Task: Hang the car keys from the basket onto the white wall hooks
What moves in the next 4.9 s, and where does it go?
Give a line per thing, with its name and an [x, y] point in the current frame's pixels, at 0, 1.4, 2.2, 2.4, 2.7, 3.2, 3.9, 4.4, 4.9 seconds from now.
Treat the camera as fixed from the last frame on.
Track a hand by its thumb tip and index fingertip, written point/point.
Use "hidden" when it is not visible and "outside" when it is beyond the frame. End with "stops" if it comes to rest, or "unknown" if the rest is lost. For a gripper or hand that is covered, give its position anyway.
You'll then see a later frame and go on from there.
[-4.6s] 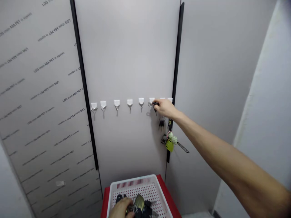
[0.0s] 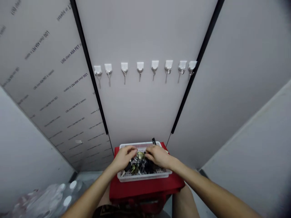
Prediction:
black strap keychain with neon green charm: [152, 151] [158, 152] [165, 135] [179, 122] [189, 113] [185, 109] [182, 108] stops
car key with silver braided keychain: hidden hidden hidden hidden hidden hidden [146, 163] [145, 162] [148, 151]
left hand: [137, 150]/[138, 152] [154, 155]/[154, 154] [162, 117]/[160, 112] [182, 119]/[181, 113] [194, 110]/[194, 106] [184, 113]/[185, 110] [143, 164]/[146, 158] [143, 157]/[145, 153] [144, 145]/[143, 142]
right hand: [145, 152]/[149, 156] [153, 141]/[155, 143] [172, 114]/[168, 115] [189, 88]/[183, 90] [200, 74]/[196, 78] [192, 81]/[189, 85] [152, 165]/[149, 161] [148, 157]/[146, 158] [148, 149]/[143, 147]

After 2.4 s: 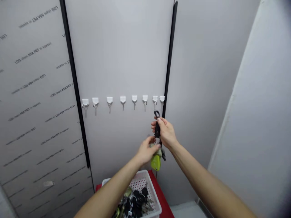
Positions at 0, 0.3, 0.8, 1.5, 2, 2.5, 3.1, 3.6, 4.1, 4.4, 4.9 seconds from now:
black strap keychain with neon green charm: [157, 147] [165, 138] [163, 133] [160, 133] stops
car key with silver braided keychain: hidden hidden hidden [132, 201] [129, 199] [133, 184] [157, 118] [155, 118] stops
bunch of black and silver keys: hidden hidden hidden hidden hidden hidden hidden hidden hidden [136, 197] [134, 178]
left hand: [158, 145]/[158, 138] [167, 135]/[167, 132] [161, 138]/[162, 135] [127, 203]/[131, 194] [127, 193]/[129, 188] [128, 177]/[127, 172] [154, 133]/[156, 129] [152, 138]/[154, 135] [133, 194]/[136, 187] [132, 202]/[136, 197] [132, 178]/[130, 179]
right hand: [158, 119]/[155, 120] [165, 108]/[164, 110] [163, 111]/[161, 114] [138, 203]/[135, 198] [132, 192]/[131, 194] [132, 181]/[126, 180] [155, 112]/[154, 110] [156, 110]/[155, 111] [145, 191]/[140, 186] [140, 202]/[138, 196] [137, 175]/[136, 178]

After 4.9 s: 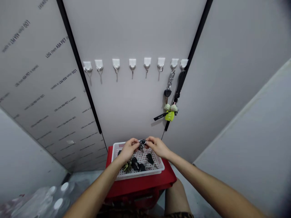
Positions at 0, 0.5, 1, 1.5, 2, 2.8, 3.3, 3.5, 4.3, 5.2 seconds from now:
bunch of black and silver keys: [142, 144] [142, 138] [143, 133] [150, 110] [160, 78] [158, 85] stops
small black-headed keys on a ring: [150, 159] [150, 159] [150, 159] [150, 159] [150, 159] [149, 160] [142, 142] [141, 124] [146, 82] [148, 79]
left hand: [141, 144]/[139, 145] [140, 136]/[138, 137] [142, 127]/[142, 127] [148, 107]/[149, 104] [160, 87]/[161, 80] [138, 161]/[140, 157] [144, 147]/[145, 139] [140, 127]/[143, 125] [141, 92]/[144, 90] [127, 158]/[131, 153]
right hand: [146, 142]/[144, 144] [146, 137]/[145, 139] [148, 130]/[143, 129] [154, 101]/[153, 104] [163, 69]/[164, 70] [151, 159]/[147, 160] [142, 138]/[142, 140] [143, 119]/[143, 120] [151, 74]/[148, 72] [136, 166]/[136, 163]

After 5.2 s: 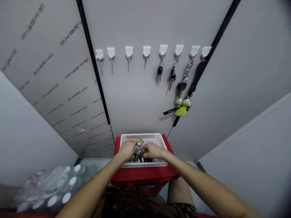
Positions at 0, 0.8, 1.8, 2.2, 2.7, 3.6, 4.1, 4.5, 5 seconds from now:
key bunch with brass charm: [138, 154] [140, 145] [145, 81] [143, 80] [141, 80] stops
pair of black car keys: [147, 159] [147, 159] [147, 159] [147, 159] [146, 158] [141, 134] [133, 120] [126, 80] [127, 74]
left hand: [134, 149]/[138, 144] [140, 143]/[142, 140] [142, 81]/[145, 75] [141, 81]/[143, 74] [141, 155]/[145, 150] [138, 135]/[139, 135] [132, 113]/[133, 116] [128, 80]/[127, 77] [126, 79]/[124, 72]
right hand: [143, 156]/[143, 155] [146, 135]/[148, 135] [149, 68]/[149, 69] [149, 67]/[148, 64] [152, 161]/[148, 156] [142, 132]/[143, 134] [137, 115]/[135, 116] [128, 72]/[128, 75] [131, 63]/[129, 62]

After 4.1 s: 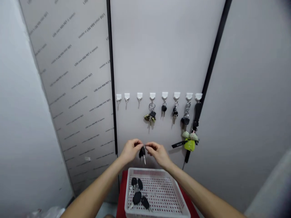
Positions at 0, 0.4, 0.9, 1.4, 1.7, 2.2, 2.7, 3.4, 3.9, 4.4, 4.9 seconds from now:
pair of black car keys: [142, 153] [138, 116] [138, 110] stops
bunch of black-headed keys: [136, 183] [136, 183] [136, 183] [136, 183] [135, 181] [136, 172] [131, 131] [126, 109] stops
large black car keys on a ring: [140, 199] [140, 199] [140, 199] [140, 199] [140, 199] [140, 199] [140, 199] [140, 199] [140, 204] [140, 200] [123, 133]
left hand: [142, 146]/[143, 148] [140, 118]/[139, 115] [138, 116]/[136, 110] [132, 176]/[135, 172] [132, 176]/[135, 172] [139, 179]/[139, 166] [128, 129]/[130, 127] [123, 112]/[124, 112] [135, 178]/[137, 176] [138, 189]/[141, 180] [127, 133]/[128, 134]
right hand: [146, 148]/[144, 149] [140, 113]/[140, 114] [142, 104]/[140, 103] [142, 185]/[137, 183] [138, 179]/[135, 177] [138, 169]/[137, 172] [131, 124]/[132, 126] [129, 104]/[126, 102] [144, 204]/[141, 195] [145, 196]/[142, 198] [127, 126]/[126, 130]

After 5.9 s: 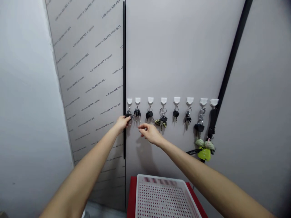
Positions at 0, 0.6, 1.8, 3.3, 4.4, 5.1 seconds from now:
small black-headed keys on a ring: [176, 114] [176, 114] [176, 114] [176, 114] [176, 114] [178, 106]
pair of black car keys: [149, 115] [149, 115] [149, 114] [166, 212] [170, 212] [170, 212]
bunch of black-headed keys: [137, 114] [137, 114] [137, 114] [138, 102] [146, 126] [150, 211]
large black car keys on a ring: [129, 116] [136, 115] [131, 113] [135, 102] [145, 121] [154, 196]
left hand: [131, 119]/[130, 121] [170, 126]/[156, 103] [138, 115]/[134, 113] [137, 101]/[136, 101] [145, 120]/[147, 119] [160, 145]/[157, 136]
right hand: [140, 130]/[138, 129] [183, 125]/[193, 103] [150, 116]/[151, 114] [176, 208]/[172, 213] [172, 158]/[168, 156] [178, 111]/[175, 114]

